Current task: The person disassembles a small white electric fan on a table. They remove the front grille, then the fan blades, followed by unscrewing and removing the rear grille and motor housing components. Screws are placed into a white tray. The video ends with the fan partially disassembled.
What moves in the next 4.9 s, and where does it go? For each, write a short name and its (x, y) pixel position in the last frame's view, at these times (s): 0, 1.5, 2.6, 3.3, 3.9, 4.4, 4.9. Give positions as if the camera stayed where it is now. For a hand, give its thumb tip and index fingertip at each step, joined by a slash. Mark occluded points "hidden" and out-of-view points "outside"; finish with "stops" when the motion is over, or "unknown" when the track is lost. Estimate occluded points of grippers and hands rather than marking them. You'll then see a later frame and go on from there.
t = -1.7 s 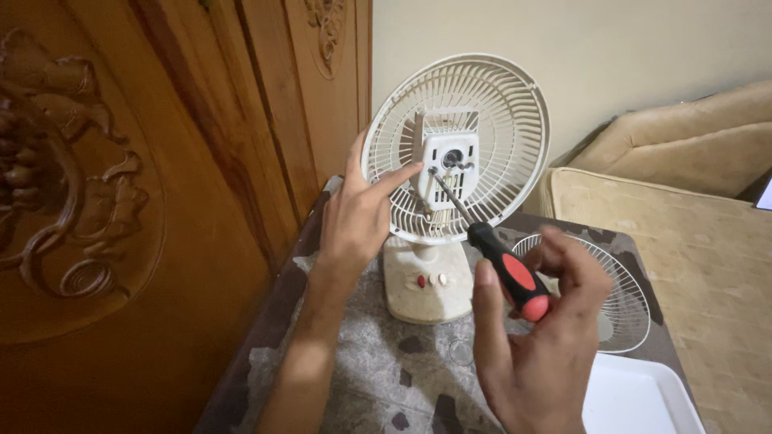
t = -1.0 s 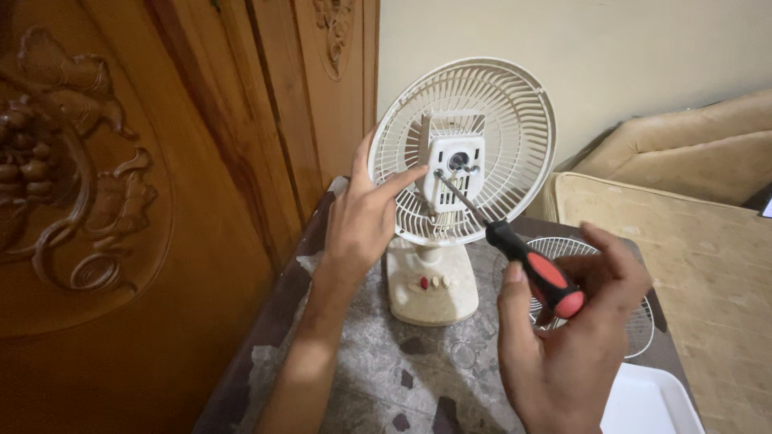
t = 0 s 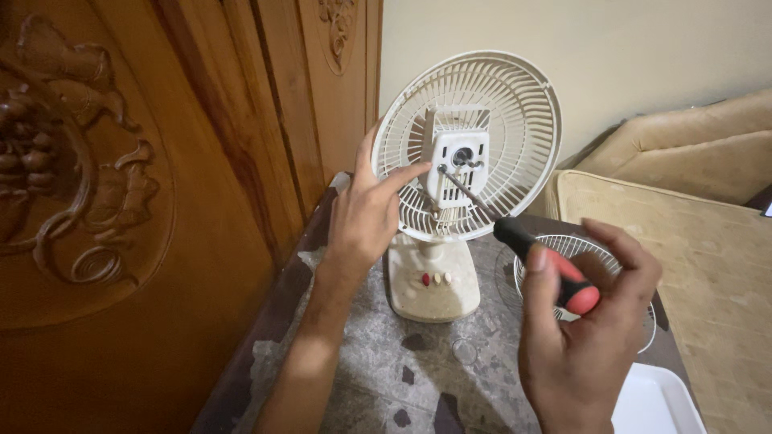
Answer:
right hand: (536, 253)/(601, 224) (521, 264)/(597, 228) (530, 264)/(592, 221) (514, 266)/(573, 210) (525, 251)/(576, 208) (557, 252)/(594, 218) (547, 250)/(586, 226)

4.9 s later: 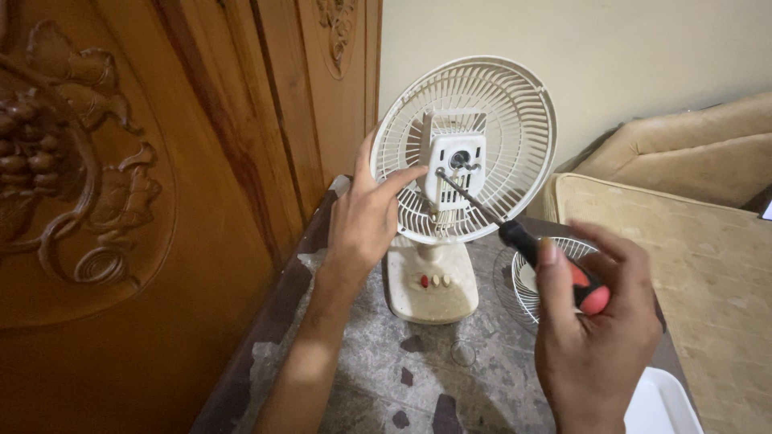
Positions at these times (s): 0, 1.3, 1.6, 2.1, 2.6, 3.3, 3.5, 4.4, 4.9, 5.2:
right hand: (546, 250)/(584, 226) (533, 259)/(584, 229) (520, 264)/(588, 222) (536, 251)/(600, 216) (554, 249)/(575, 225) (554, 250)/(593, 220) (546, 250)/(619, 213) (558, 255)/(603, 231) (520, 260)/(589, 228) (528, 251)/(585, 227)

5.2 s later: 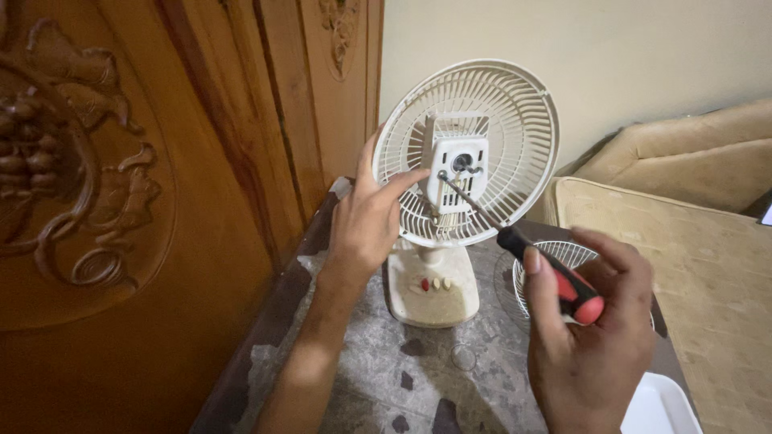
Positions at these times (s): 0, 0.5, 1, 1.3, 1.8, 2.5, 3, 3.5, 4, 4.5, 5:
red and black screwdriver: (516, 244) (521, 239) (519, 246) (527, 241) (528, 236) (525, 247) (552, 246) (554, 244) (558, 253) (588, 303) (617, 323)
small metal screw: (442, 176) (442, 176) (444, 177) (445, 177) (443, 174) (444, 179) (460, 192) (447, 188) (435, 194) (415, 180) (440, 194)
left hand: (399, 193)/(424, 180) (399, 191)/(423, 178) (397, 192)/(423, 177) (396, 192)/(420, 179) (397, 194)/(421, 178) (396, 193)/(421, 175) (400, 191)/(422, 158) (447, 216)/(431, 172) (437, 201)/(430, 199) (416, 190)/(417, 177) (443, 196)/(449, 180)
right hand: (530, 256)/(588, 231) (541, 261)/(606, 234) (538, 257)/(597, 228) (532, 261)/(639, 209) (550, 257)/(627, 218) (555, 261)/(620, 211) (578, 278)/(631, 226) (593, 270)/(651, 220) (606, 280)/(665, 232) (638, 289)/(685, 278) (650, 279)/(673, 249)

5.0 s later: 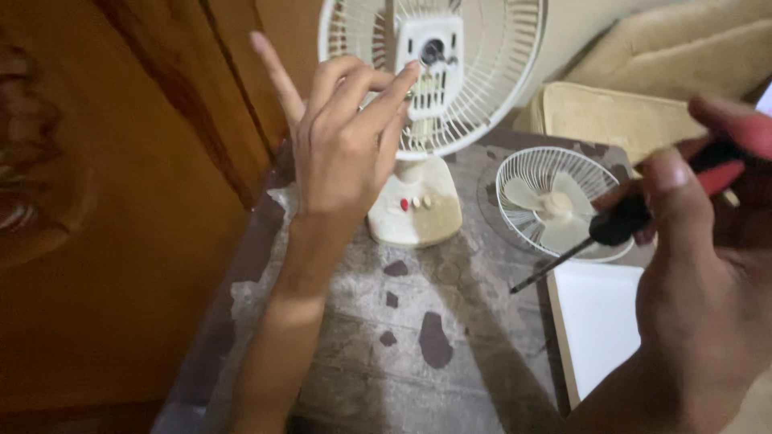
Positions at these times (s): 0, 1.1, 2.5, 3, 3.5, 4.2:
red and black screwdriver: (616, 224) (712, 334) (677, 321) (721, 243) (683, 140) (574, 120)
small metal screw: (409, 95) (608, 271) (581, 299) stops
left hand: (412, 97)/(417, 75) (631, 278)/(634, 270) (565, 203)/(571, 184) (504, 130)/(505, 101) (448, 92)/(434, 41) (442, 100)/(421, 15)
right hand: (661, 167)/(695, 126) (705, 304)/(706, 273) (686, 308)/(708, 291) (694, 248)/(724, 224) (686, 180)/(728, 148) (615, 163)/(656, 139)

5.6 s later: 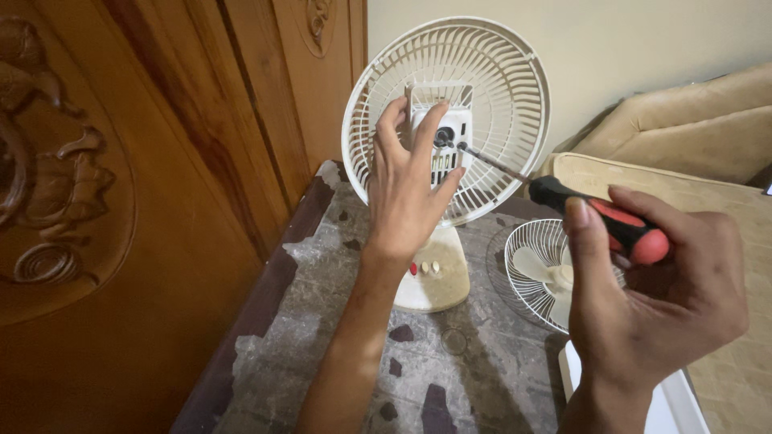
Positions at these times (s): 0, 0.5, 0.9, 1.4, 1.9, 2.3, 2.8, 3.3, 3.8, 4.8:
red and black screwdriver: (554, 195) (533, 212) (528, 218) (537, 207) (538, 210) (538, 206) (549, 201) (548, 205) (555, 197) (540, 206)
right hand: (580, 217)/(617, 208) (549, 215)/(563, 218) (524, 239)/(562, 205) (576, 231)/(634, 208) (572, 215)/(615, 190) (589, 220)/(608, 196) (581, 208)/(642, 178) (571, 226)/(653, 186) (593, 211)/(632, 185) (570, 215)/(647, 174)

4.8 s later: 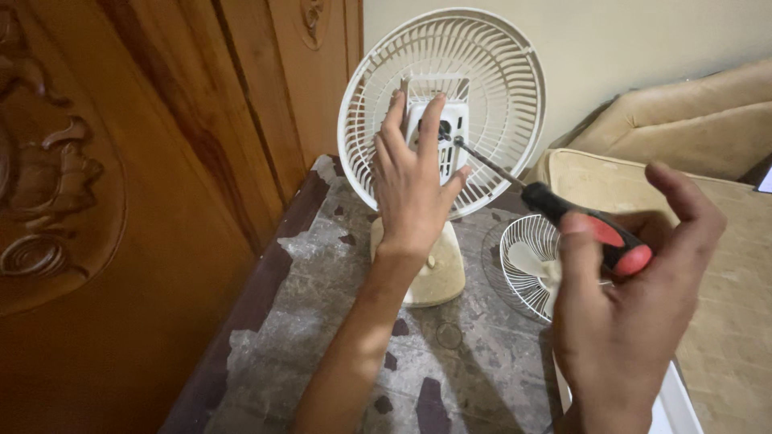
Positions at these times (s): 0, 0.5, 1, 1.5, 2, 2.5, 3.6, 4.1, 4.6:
red and black screwdriver: (544, 201) (547, 201) (550, 195) (549, 197) (542, 202) (539, 207) (541, 214) (547, 221) (558, 229)
left hand: (468, 170)/(435, 95) (468, 169)/(437, 95) (468, 171)/(436, 95) (465, 169)/(434, 96) (465, 170)/(435, 96) (468, 170)/(436, 94) (468, 171)/(433, 96) (468, 170)/(434, 96) (465, 159)/(454, 133)
right hand: (576, 211)/(658, 169) (578, 210)/(637, 175) (592, 210)/(699, 164) (590, 218)/(639, 191) (578, 210)/(635, 173) (577, 211)/(630, 189) (550, 233)/(586, 194) (556, 253)/(574, 208) (568, 262)/(589, 220)

